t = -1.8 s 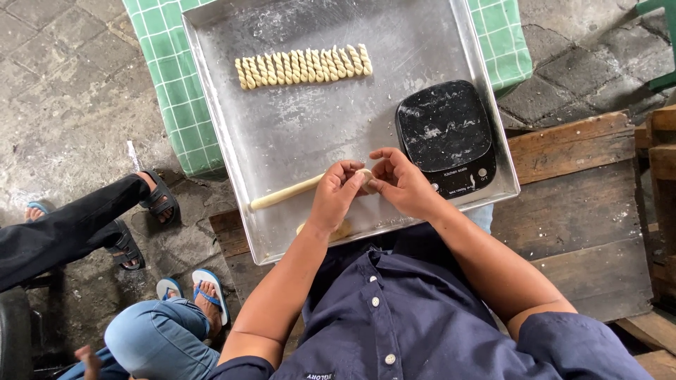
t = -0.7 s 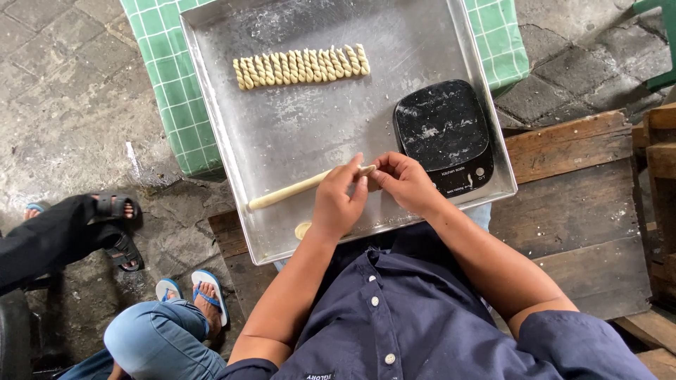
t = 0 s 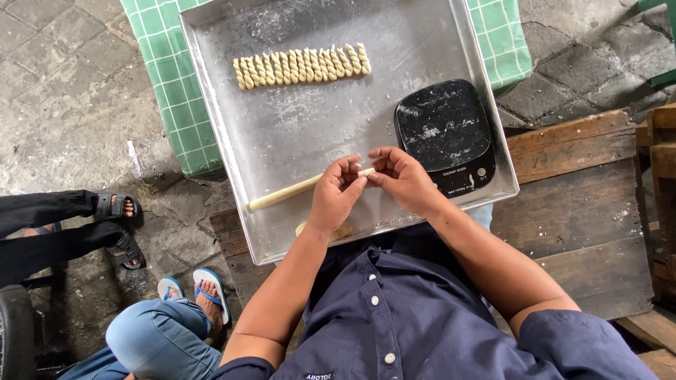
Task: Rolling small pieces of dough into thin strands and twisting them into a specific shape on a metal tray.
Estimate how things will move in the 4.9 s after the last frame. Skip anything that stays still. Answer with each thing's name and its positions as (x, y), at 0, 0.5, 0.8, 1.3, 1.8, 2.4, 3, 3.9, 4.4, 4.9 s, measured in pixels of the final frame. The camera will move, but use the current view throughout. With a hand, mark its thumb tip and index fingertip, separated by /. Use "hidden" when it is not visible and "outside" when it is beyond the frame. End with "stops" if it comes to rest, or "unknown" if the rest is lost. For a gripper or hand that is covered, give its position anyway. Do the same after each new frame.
left hand: (363, 178)/(359, 163) (366, 180)/(364, 172) (364, 179)/(360, 170) (367, 180)/(365, 169) (371, 181)/(367, 173) stops
right hand: (368, 176)/(368, 158) (370, 179)/(370, 174) (366, 177)/(365, 167) (368, 174)/(367, 171) (371, 173)/(373, 173) (373, 173)/(370, 155) (370, 168)/(367, 166) (378, 168)/(370, 152) (371, 177)/(369, 159) (373, 176)/(369, 151)

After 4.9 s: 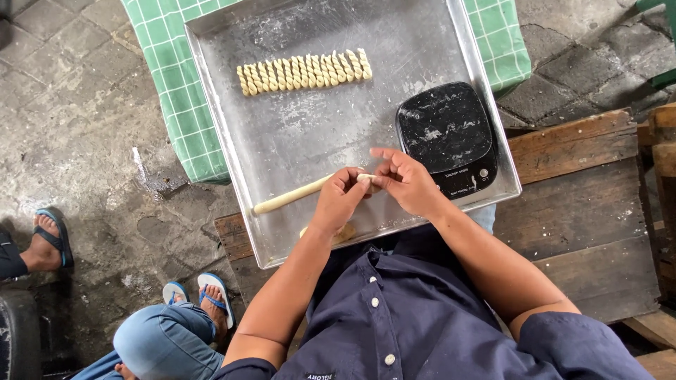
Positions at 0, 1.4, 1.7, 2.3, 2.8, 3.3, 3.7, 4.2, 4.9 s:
left hand: (367, 181)/(367, 177) (366, 181)/(366, 161) (363, 179)/(360, 159) (362, 180)/(363, 168) (369, 182)/(366, 175) stops
right hand: (376, 179)/(372, 154) (372, 175)/(380, 164) (370, 181)/(361, 172) (369, 176)/(371, 172) (375, 172)/(376, 176) (380, 172)/(382, 143) (375, 178)/(378, 149) (378, 177)/(378, 153) (377, 175)/(384, 141)

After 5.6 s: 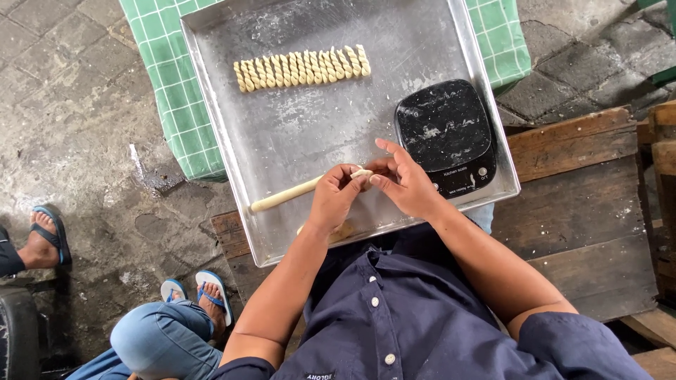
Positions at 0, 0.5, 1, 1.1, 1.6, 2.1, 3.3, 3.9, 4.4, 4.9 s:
left hand: (366, 174)/(364, 172) (364, 172)/(366, 170) (357, 170)/(361, 161) (358, 172)/(358, 159) (363, 175)/(363, 170) (362, 174)/(358, 168) (362, 173)/(359, 166) (369, 181)/(364, 170) stops
right hand: (372, 179)/(377, 140) (372, 180)/(371, 155) (374, 177)/(378, 148) (376, 175)/(382, 146) (380, 171)/(378, 148) (373, 176)/(374, 155) (367, 179)/(370, 166) (370, 168)/(372, 169) stops

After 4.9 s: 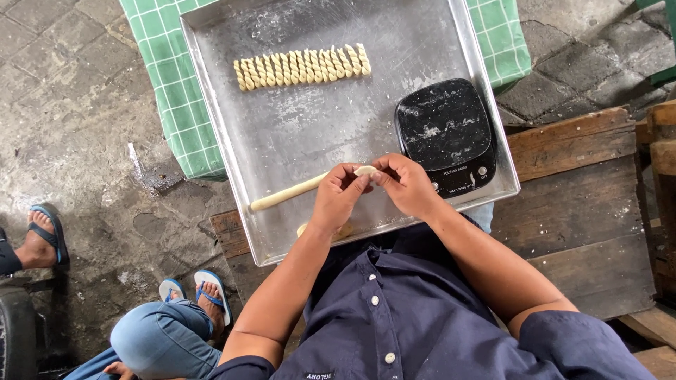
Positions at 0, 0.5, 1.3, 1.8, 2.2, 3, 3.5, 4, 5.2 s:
right hand: (370, 170)/(370, 172) (374, 169)/(375, 172) (379, 163)/(372, 166) (371, 177)/(373, 157) (377, 174)/(377, 147) (369, 181)/(372, 146) (375, 174)/(375, 163) (374, 177)/(372, 167) (375, 166)/(375, 171)

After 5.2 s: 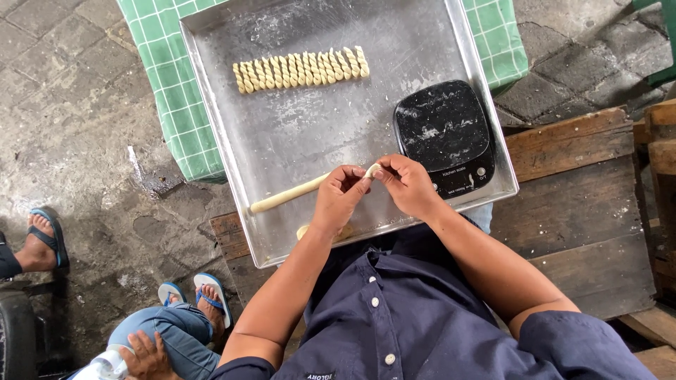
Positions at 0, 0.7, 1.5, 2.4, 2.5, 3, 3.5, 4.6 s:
left hand: (368, 179)/(363, 173) (361, 174)/(363, 170) (369, 181)/(367, 176) (361, 172)/(355, 167) (360, 171)/(359, 167) (361, 164)/(361, 156) (325, 196)/(318, 134) (343, 157)/(357, 129)
right hand: (374, 168)/(374, 173) (367, 184)/(372, 187) (374, 172)/(373, 169) (366, 176)/(370, 171) (366, 176)/(373, 169) (368, 168)/(372, 159) (339, 190)/(340, 136) (337, 117)/(329, 87)

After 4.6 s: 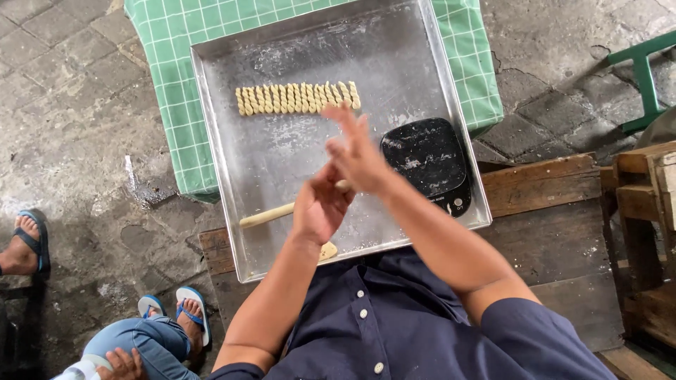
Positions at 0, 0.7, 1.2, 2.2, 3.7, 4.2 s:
left hand: (331, 180)/(345, 155) (259, 178)/(326, 143) (271, 143)/(324, 93) (254, 142)/(323, 105) (262, 136)/(320, 102) (250, 144)/(305, 90)
right hand: (327, 143)/(321, 117) (302, 211)/(310, 130) (292, 208)/(294, 131) (290, 240)/(285, 155) (279, 168)/(277, 98) (305, 113)/(330, 58)

